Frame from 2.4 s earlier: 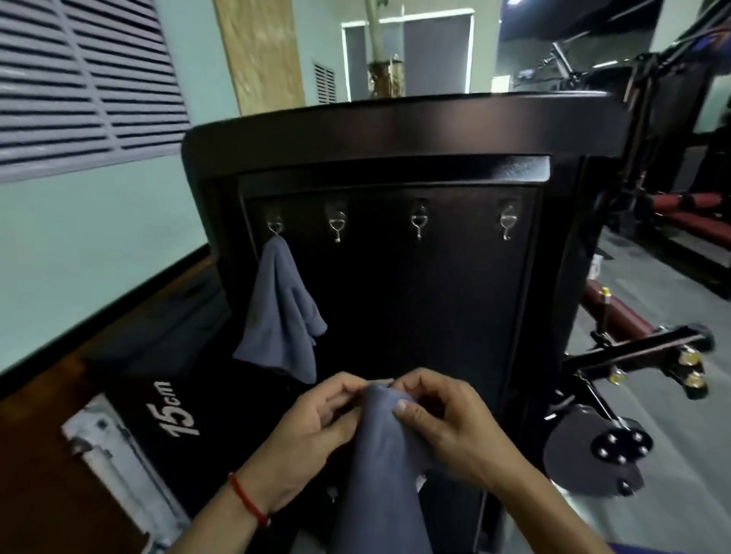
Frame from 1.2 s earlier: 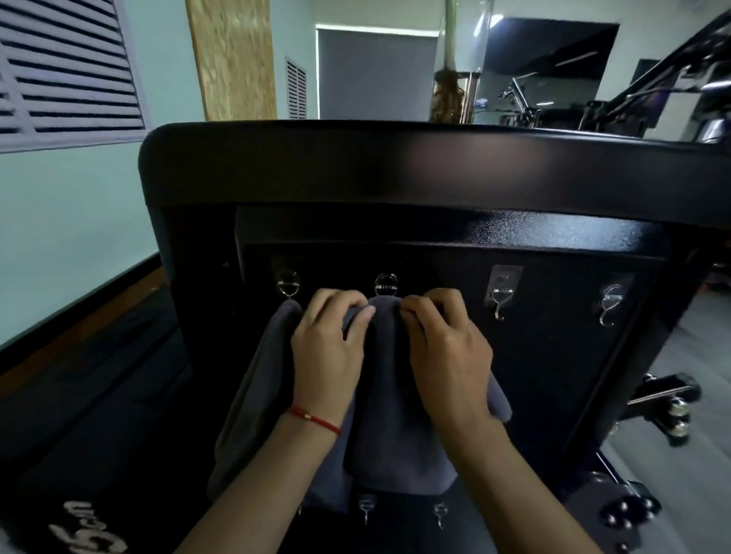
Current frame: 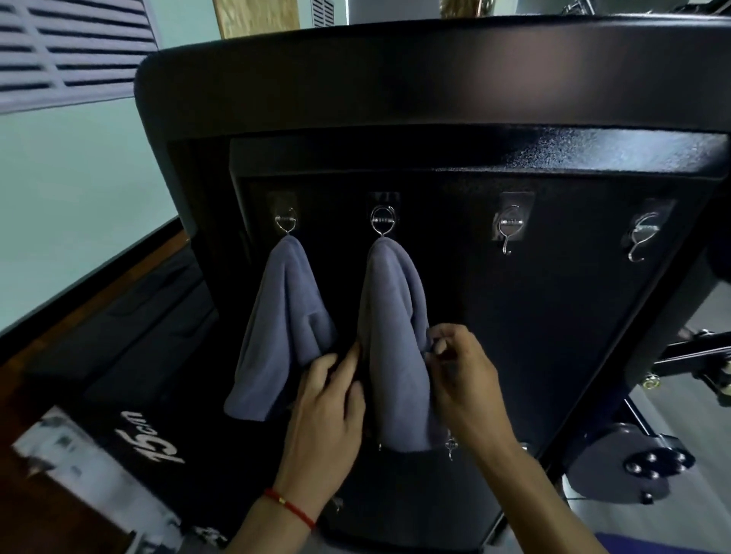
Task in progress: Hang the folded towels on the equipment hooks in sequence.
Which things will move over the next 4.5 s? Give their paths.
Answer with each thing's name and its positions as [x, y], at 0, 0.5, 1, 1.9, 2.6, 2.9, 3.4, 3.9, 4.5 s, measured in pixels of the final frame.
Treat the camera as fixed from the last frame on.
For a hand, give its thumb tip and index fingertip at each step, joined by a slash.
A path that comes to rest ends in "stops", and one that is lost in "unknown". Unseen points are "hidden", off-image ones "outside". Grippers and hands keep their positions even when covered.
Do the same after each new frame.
dark gray towel: [396, 348] [392, 333] [375, 331] [423, 303] stops
left hand: [362, 380]/[358, 339] [365, 365]/[350, 302] [380, 361]/[352, 310] [595, 553]/[594, 509] outside outside outside outside outside
right hand: [430, 357]/[428, 341] [443, 353]/[445, 340] [410, 366]/[404, 332] outside/[615, 551] outside outside outside outside outside

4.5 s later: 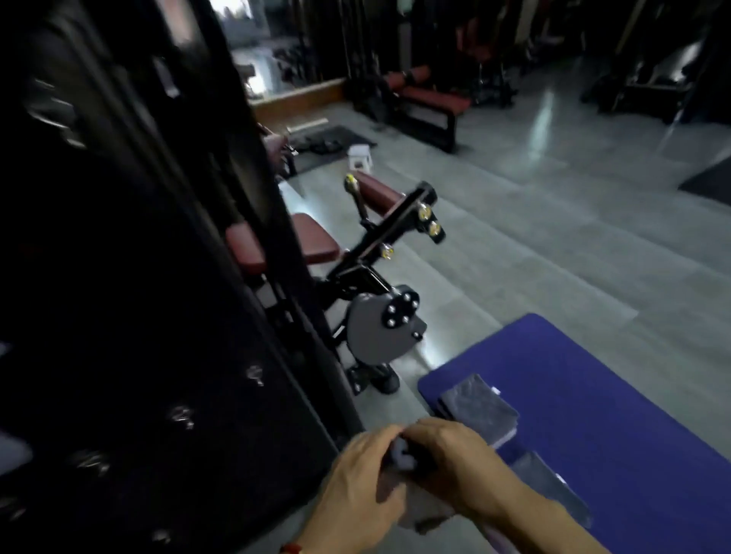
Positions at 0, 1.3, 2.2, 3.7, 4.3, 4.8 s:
dark gray towel: [413, 480] outside outside outside stops
left hand: [396, 478]/[409, 432] outside outside [201, 430]/[213, 374] [474, 461]/[475, 442] [471, 471]/[466, 454]
right hand: [403, 464]/[391, 464] outside outside [303, 398]/[306, 377] [551, 524]/[550, 512] [516, 494]/[506, 478]

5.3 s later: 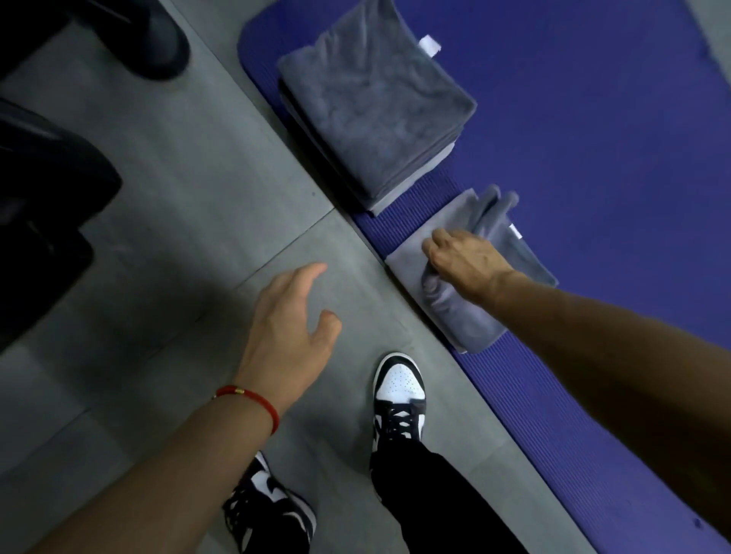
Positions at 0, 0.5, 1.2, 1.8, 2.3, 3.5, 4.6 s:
dark gray towel: [471, 263] [578, 302] hidden hidden hidden hidden hidden

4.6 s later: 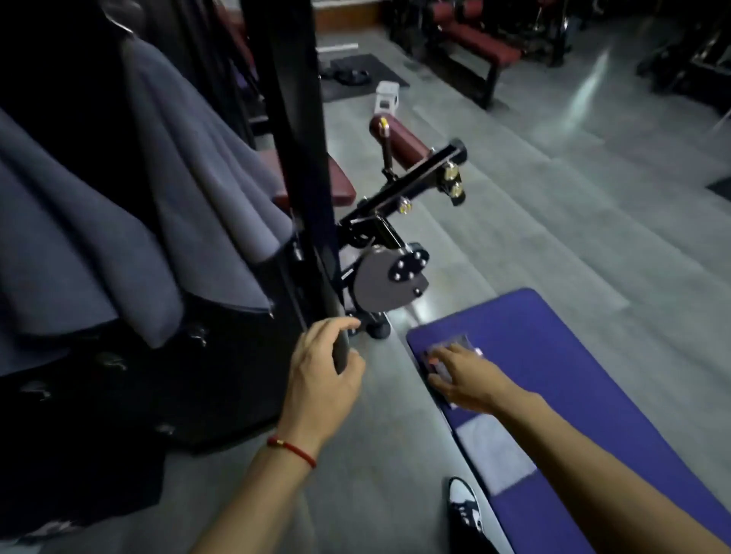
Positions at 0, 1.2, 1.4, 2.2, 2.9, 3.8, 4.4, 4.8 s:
light gray towel: [495, 454] [494, 436] [498, 441] [462, 389] outside outside [61, 426] [81, 416]
left hand: [353, 353]/[358, 324] [449, 429]/[441, 415] [454, 424]/[446, 410] [459, 396]/[448, 367] [178, 536]/[163, 535] outside [22, 404]/[14, 400] [53, 406]/[47, 400]
right hand: [429, 371]/[430, 357] [464, 433]/[462, 428] [470, 438]/[471, 434] [459, 403]/[469, 395] [178, 536]/[180, 499] [1, 507]/[8, 517] [60, 390]/[66, 387] [76, 403]/[71, 396]

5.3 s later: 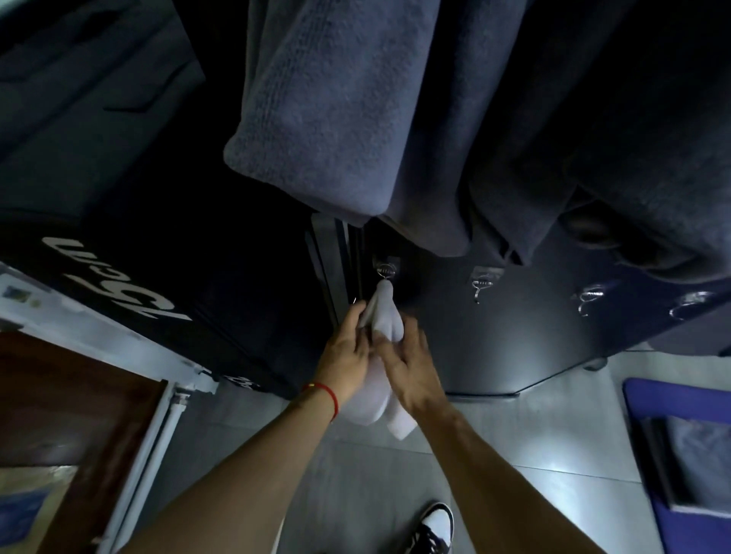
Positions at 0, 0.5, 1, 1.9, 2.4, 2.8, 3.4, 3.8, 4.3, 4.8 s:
light gray towel: [380, 360] [381, 345] [360, 341] stops
dark gray towel: [699, 459] [699, 459] [699, 459] [699, 459] [699, 459] [699, 459] [699, 459] [700, 464] outside outside
left hand: [372, 324]/[372, 298] [349, 357]/[339, 331] [490, 541]/[498, 483] outside outside outside [721, 432]/[705, 413] [702, 433]/[692, 413] outside outside
right hand: [379, 329]/[386, 316] [408, 365]/[429, 337] outside/[584, 522] outside outside outside [684, 432]/[678, 413] [689, 438]/[686, 430] outside outside

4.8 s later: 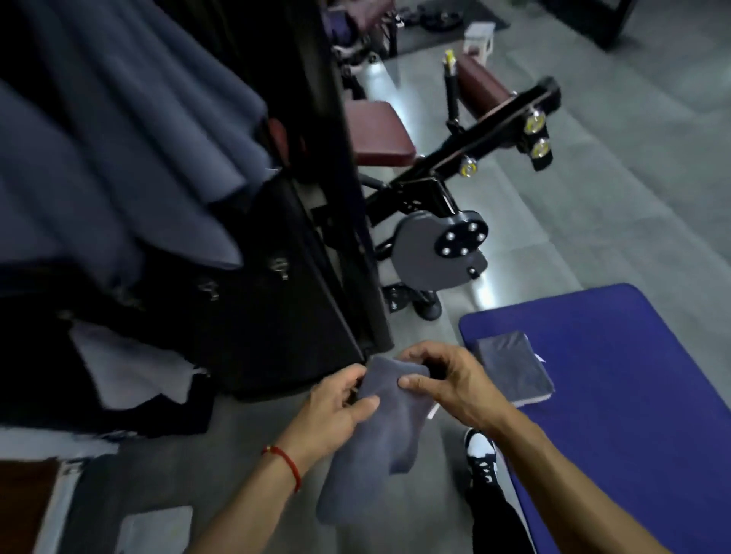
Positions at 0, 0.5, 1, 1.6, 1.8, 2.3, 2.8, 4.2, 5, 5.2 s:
dark gray towel: [377, 434] outside [112, 493] [157, 345] [164, 341] [182, 352] [191, 373] [188, 358] stops
left hand: [376, 400]/[377, 393] outside [51, 454]/[50, 443] [116, 322]/[115, 317] [129, 315]/[125, 314] [154, 342]/[163, 327] [157, 360]/[157, 338] [132, 412]/[144, 377] [468, 379]/[462, 343] [499, 333]/[490, 302]
right hand: [400, 381]/[398, 365] outside [79, 442]/[65, 441] [144, 305]/[157, 303] [153, 303]/[174, 307] [167, 321]/[169, 321] [164, 332]/[174, 331] [175, 445]/[222, 396] [498, 425]/[509, 391] [525, 386]/[542, 355]

